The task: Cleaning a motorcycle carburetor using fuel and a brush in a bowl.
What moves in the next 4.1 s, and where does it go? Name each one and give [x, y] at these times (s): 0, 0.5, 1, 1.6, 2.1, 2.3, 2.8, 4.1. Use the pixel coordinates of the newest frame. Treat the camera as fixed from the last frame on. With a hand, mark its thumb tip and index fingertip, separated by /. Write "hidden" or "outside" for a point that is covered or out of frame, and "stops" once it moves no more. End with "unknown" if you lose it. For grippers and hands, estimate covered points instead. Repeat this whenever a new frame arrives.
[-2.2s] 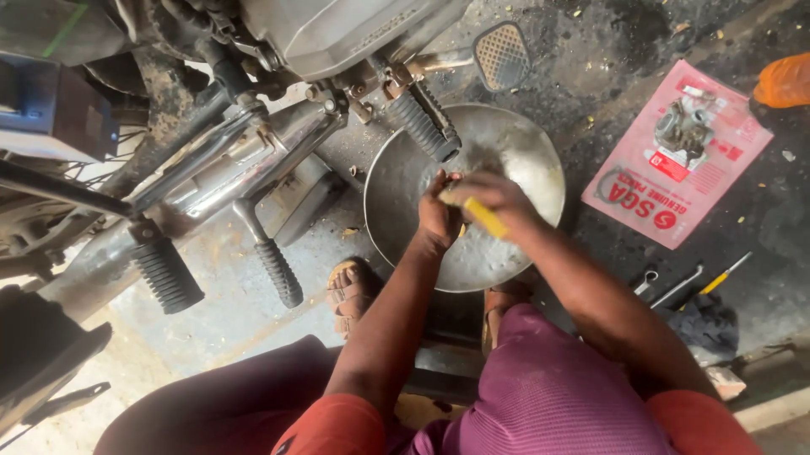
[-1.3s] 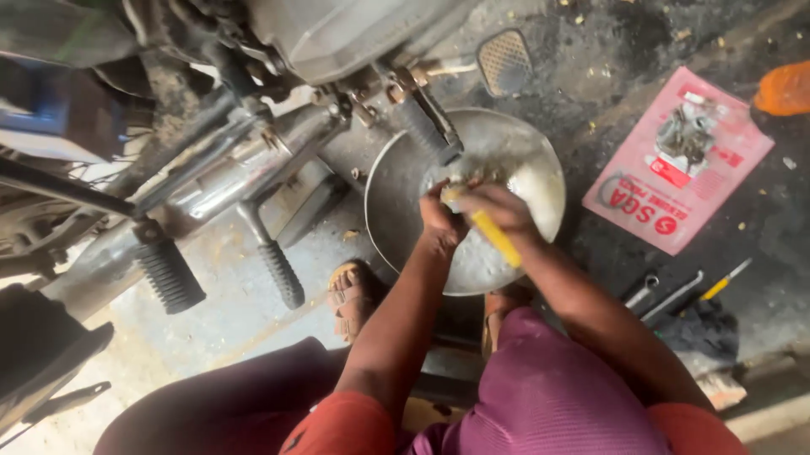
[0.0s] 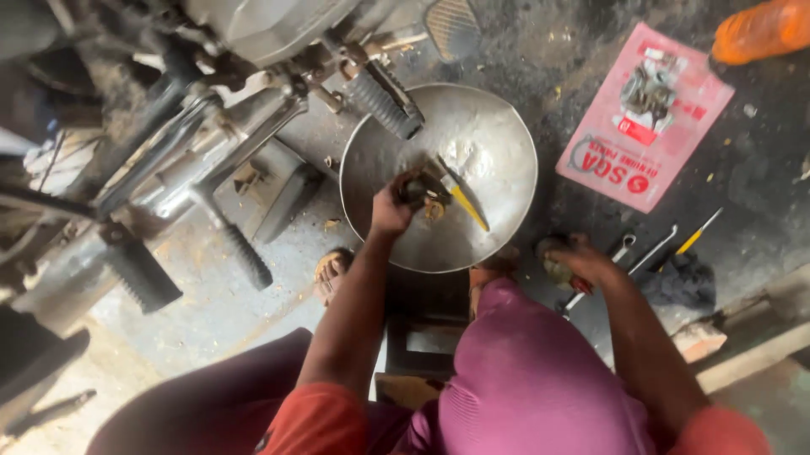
squeeze bottle with red nozzle: [559, 260] [559, 151] [385, 361] [305, 383] [313, 393] [299, 413] [282, 442] [327, 371]
grey metal carburetor float bowl: [414, 190] [439, 206] [418, 229] [396, 216] [401, 222] [410, 218] [417, 227] [429, 219]
left hand: [424, 192]/[426, 167] [451, 228]/[441, 181] [400, 239]/[417, 200] [358, 217]/[386, 182] [429, 242]/[401, 194] [438, 233]/[401, 196] [387, 228]/[405, 188] [400, 228]/[416, 200]
right hand: [551, 249]/[572, 239] [604, 130]/[590, 101] [451, 231]/[562, 119] [421, 271]/[474, 141] [422, 266]/[498, 155] [422, 277]/[499, 162] [412, 292]/[466, 177] [424, 264]/[487, 146]

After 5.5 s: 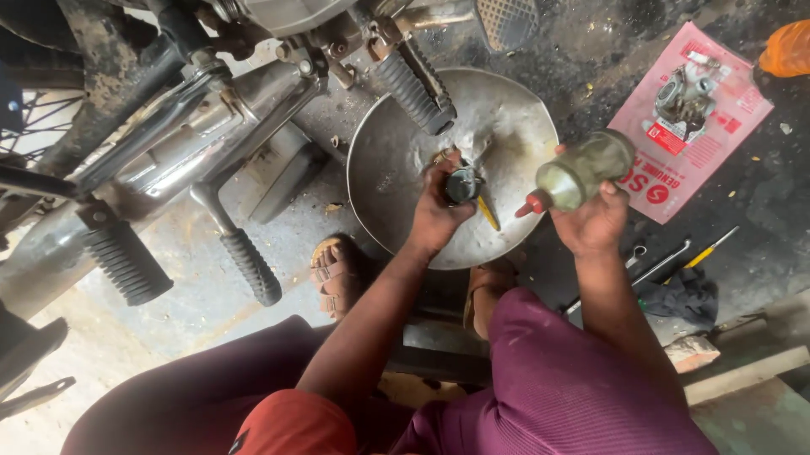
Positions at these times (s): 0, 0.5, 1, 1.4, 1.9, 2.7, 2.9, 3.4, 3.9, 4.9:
yellow-handled brush: [485, 209] [485, 209] [485, 209] [485, 209] [485, 209] [485, 209] [485, 209] [485, 209] [485, 209] [483, 186]
squeeze bottle with red nozzle: [583, 171] [584, 148] [580, 148] [586, 146] [587, 145] [586, 228] [594, 281] [594, 267] [591, 282] [591, 282]
grey metal carburetor float bowl: [463, 185] [471, 187] [466, 190] [463, 188] [459, 188] [467, 181] [463, 172] [671, 189] [735, 191] [678, 175]
yellow ring-shaped carburetor float: hidden hidden hidden hidden hidden hidden [458, 220] [458, 220] [458, 220] [437, 204]
left hand: [475, 207]/[458, 162] [479, 214]/[470, 166] [476, 215]/[465, 171] [476, 214]/[465, 169] [474, 213]/[464, 169] [469, 209]/[460, 164] [464, 192]/[456, 162] [656, 213]/[660, 177] [695, 218]/[694, 192] [453, 215]/[430, 193]
right hand: [612, 184]/[582, 149] [611, 155]/[591, 126] [602, 156]/[590, 123] [605, 156]/[594, 123] [601, 159]/[607, 119] [607, 214]/[579, 214] [585, 275]/[613, 252] [588, 272]/[615, 244] [633, 317]/[640, 305] [487, 196]/[487, 181]

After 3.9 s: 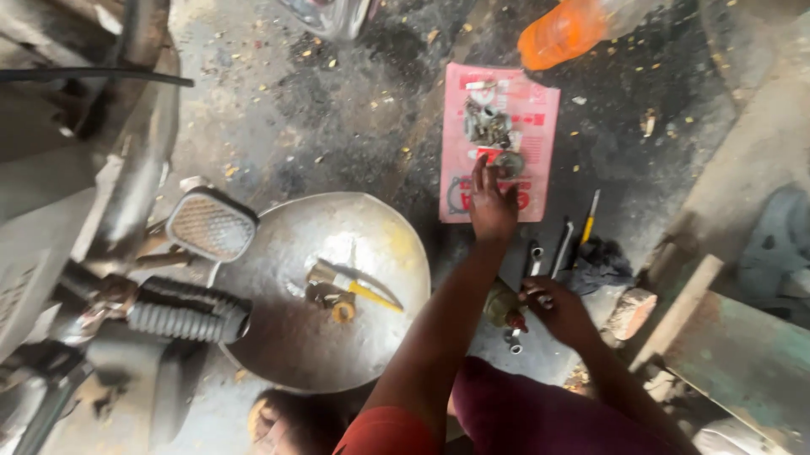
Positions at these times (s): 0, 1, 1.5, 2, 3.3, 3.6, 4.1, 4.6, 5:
yellow-handled brush: [358, 288] [327, 275] [337, 287] [320, 300] [318, 297] [313, 304] [341, 273] [321, 300] [320, 291]
grey metal carburetor float bowl: [508, 164] [389, 268] stops
yellow ring-shaped carburetor float: [343, 311] [302, 312] [300, 300] [303, 294] [290, 302] [291, 288] [280, 299] [285, 292] [285, 289]
left hand: [509, 189]/[493, 168] [310, 327]/[277, 320] [287, 324]/[276, 303] [298, 328]/[280, 310] [284, 319]/[267, 298] [288, 312]/[269, 296] [274, 318]/[259, 302] [272, 309]/[261, 305] [273, 314]/[272, 302]
right hand: [526, 297]/[526, 280] [312, 307]/[303, 295] [309, 327]/[295, 321] [288, 341]/[277, 334] [283, 340]/[274, 332] [282, 346]/[270, 337] [313, 310]/[305, 303] [292, 336]/[284, 327] [282, 337]/[273, 326]

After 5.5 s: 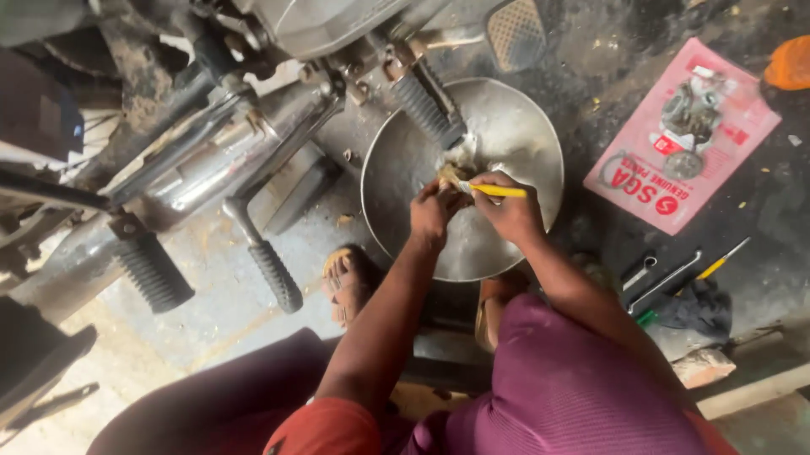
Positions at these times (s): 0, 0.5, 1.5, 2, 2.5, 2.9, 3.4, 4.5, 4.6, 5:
yellow-handled brush: [487, 190] [492, 199] [515, 190] [502, 194] [516, 187] [506, 197] [488, 196] [528, 189] stops
squeeze bottle with red nozzle: [591, 269] [591, 269] [591, 269] [591, 269] [591, 269] [591, 269] [591, 269] [591, 269] [591, 269] [618, 289]
yellow ring-shaped carburetor float: [447, 181] [448, 185] [453, 188] [451, 178] [446, 184] [445, 181] [448, 180] [443, 191] [443, 200] [464, 193]
left hand: [445, 192]/[450, 186] [438, 183]/[443, 174] [440, 184]/[447, 178] [447, 184]/[447, 175] [439, 173]/[448, 168] [433, 168]/[451, 166] [430, 172]/[459, 168] [434, 161]/[435, 185] [443, 171]/[438, 191] [462, 194]/[464, 174]
right hand: [482, 193]/[484, 181] [485, 196]/[485, 187] [498, 194]/[500, 184] [486, 194]/[488, 183] [500, 195]/[501, 184] [483, 199]/[483, 189] [472, 202]/[472, 188] [565, 215]/[570, 208] [593, 237]/[602, 243] [612, 279]/[620, 274]

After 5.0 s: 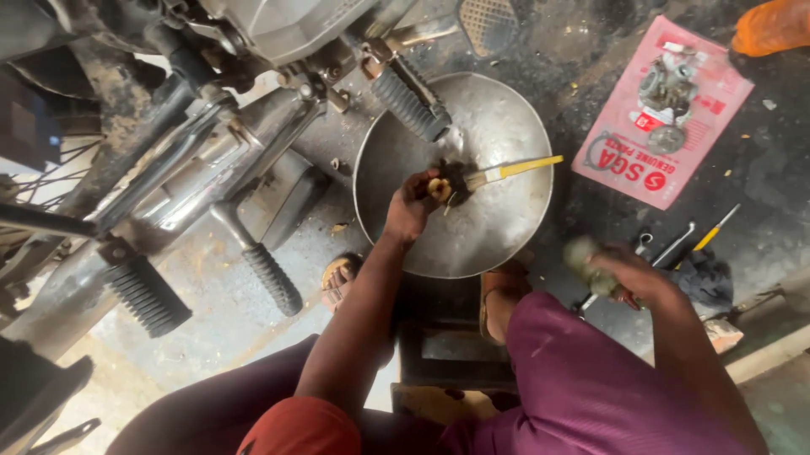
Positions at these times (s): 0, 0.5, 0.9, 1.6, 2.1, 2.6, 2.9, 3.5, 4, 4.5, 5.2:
squeeze bottle with red nozzle: [591, 265] [611, 132] [621, 149] [592, 161] [546, 185] [579, 278] [580, 278] [573, 296] stops
yellow ring-shaped carburetor float: [439, 188] [481, 194] [478, 193] [468, 198] [476, 210] [471, 224] [464, 190] [631, 202] [622, 164] stops
left hand: [437, 190]/[438, 170] [477, 212]/[475, 187] [478, 209]/[475, 185] [473, 205]/[481, 183] [486, 221]/[490, 198] [481, 221]/[493, 208] [471, 192]/[470, 177] [642, 204]/[642, 190] [640, 196]/[624, 180] [635, 208]/[628, 182] [453, 229]/[447, 213]
right hand: [596, 258]/[604, 252] [582, 155]/[633, 116] [550, 185]/[654, 128] [557, 179]/[605, 152] [555, 187]/[534, 185] [600, 282]/[608, 265] [576, 304]/[608, 271] [673, 236]/[718, 217] [672, 209]/[676, 200] [718, 200]/[748, 186] [574, 197]/[576, 175]

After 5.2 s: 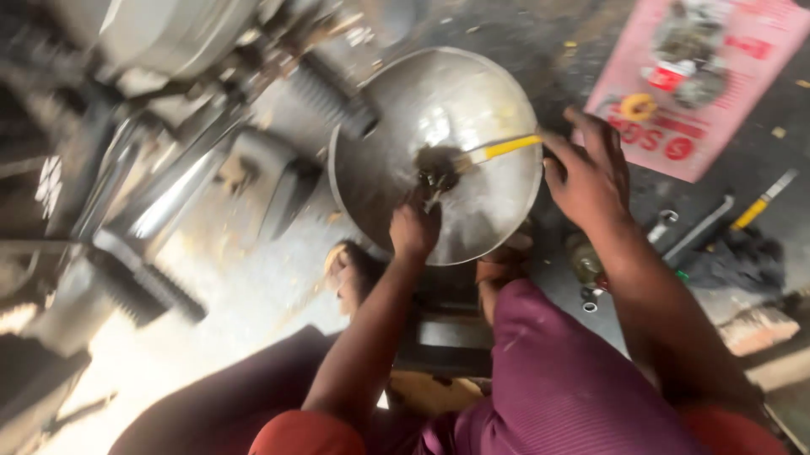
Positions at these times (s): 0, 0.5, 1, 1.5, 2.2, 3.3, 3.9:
yellow-handled brush: [497, 149] [476, 161] [435, 159] [387, 153] stops
left hand: [440, 205]/[432, 188] [431, 192]/[420, 183] [447, 201]/[442, 202] [432, 176]/[422, 171] [429, 174]/[425, 166] [407, 169]/[405, 165] [405, 168]/[412, 174]
right hand: [555, 159]/[551, 135] [518, 163]/[515, 149] [474, 164]/[474, 149] [493, 180]/[494, 162] [455, 190]/[450, 176] [445, 171]/[445, 162] [449, 170]/[445, 161]

